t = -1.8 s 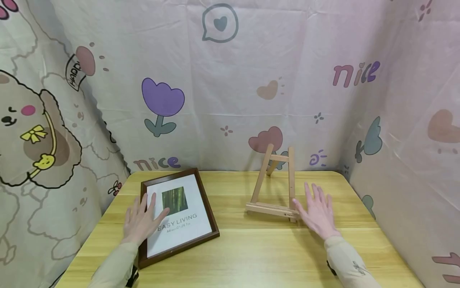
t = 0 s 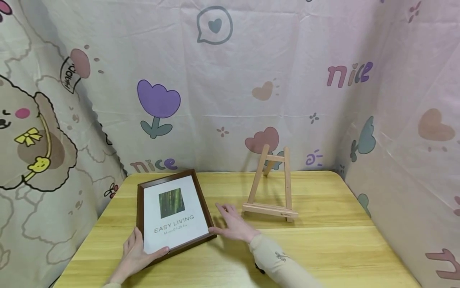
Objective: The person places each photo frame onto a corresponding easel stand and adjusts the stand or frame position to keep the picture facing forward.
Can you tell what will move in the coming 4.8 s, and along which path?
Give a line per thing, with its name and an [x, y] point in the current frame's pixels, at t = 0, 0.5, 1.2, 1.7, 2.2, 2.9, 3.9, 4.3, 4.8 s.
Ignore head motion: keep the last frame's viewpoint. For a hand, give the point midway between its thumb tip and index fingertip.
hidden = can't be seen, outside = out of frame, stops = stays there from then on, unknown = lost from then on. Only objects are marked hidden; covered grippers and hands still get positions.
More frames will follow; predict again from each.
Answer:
brown wooden photo frame: [174, 216] [174, 216] [174, 215] [174, 216] [173, 214] [173, 211] [174, 203] [175, 199] [177, 193]
left hand: [142, 240] [139, 244] [139, 246] [139, 246] [139, 245] [143, 242] [145, 238] [148, 233] [150, 228]
right hand: [207, 218] [200, 226] [197, 230] [198, 228] [198, 227] [197, 224] [199, 223] [201, 220] [205, 216]

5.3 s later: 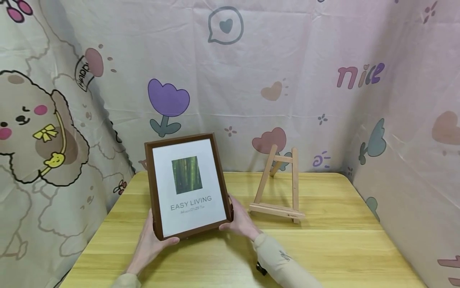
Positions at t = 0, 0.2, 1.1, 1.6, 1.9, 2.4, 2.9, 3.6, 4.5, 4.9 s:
brown wooden photo frame: [189, 187] [192, 185] [207, 178] [217, 175] [223, 173] [232, 170] [241, 167] [255, 166] [273, 164] [281, 163]
left hand: [161, 221] [163, 220] [178, 213] [186, 210] [192, 208] [202, 205] [210, 201] [223, 198] [238, 193] [245, 191]
right hand: [217, 212] [221, 210] [237, 208] [246, 207] [253, 206] [261, 205] [270, 203] [283, 203] [297, 202] [302, 202]

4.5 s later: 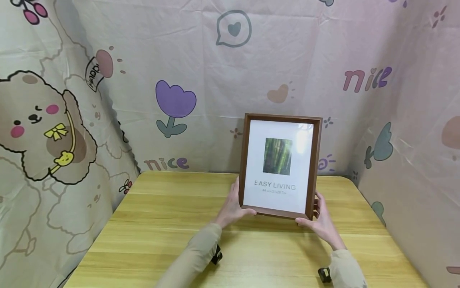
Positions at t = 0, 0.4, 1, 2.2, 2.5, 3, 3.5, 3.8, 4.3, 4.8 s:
brown wooden photo frame: [278, 166] [286, 166] stops
left hand: [243, 195] [250, 193] [253, 192] [253, 190] unknown

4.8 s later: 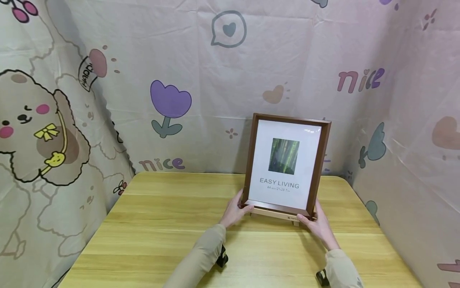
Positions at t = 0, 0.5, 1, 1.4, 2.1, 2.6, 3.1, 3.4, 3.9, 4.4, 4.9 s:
brown wooden photo frame: [285, 166] [284, 166] [277, 165] [274, 165] [269, 164] [265, 163] [260, 163] [258, 163] [253, 162] [249, 162] [245, 162]
small light wooden easel: [275, 214] [274, 214] [269, 214] [267, 214] [262, 214] [259, 213] [255, 213] [253, 212] [249, 212] [246, 212] [243, 212]
left hand: [244, 198] [244, 196] [238, 196] [235, 197] [231, 197] [227, 197] [223, 197] [220, 197] [217, 198] [214, 199] [210, 199]
right hand: [302, 205] [302, 205] [297, 204] [294, 203] [290, 202] [286, 202] [281, 201] [279, 200] [275, 199] [271, 198] [268, 198]

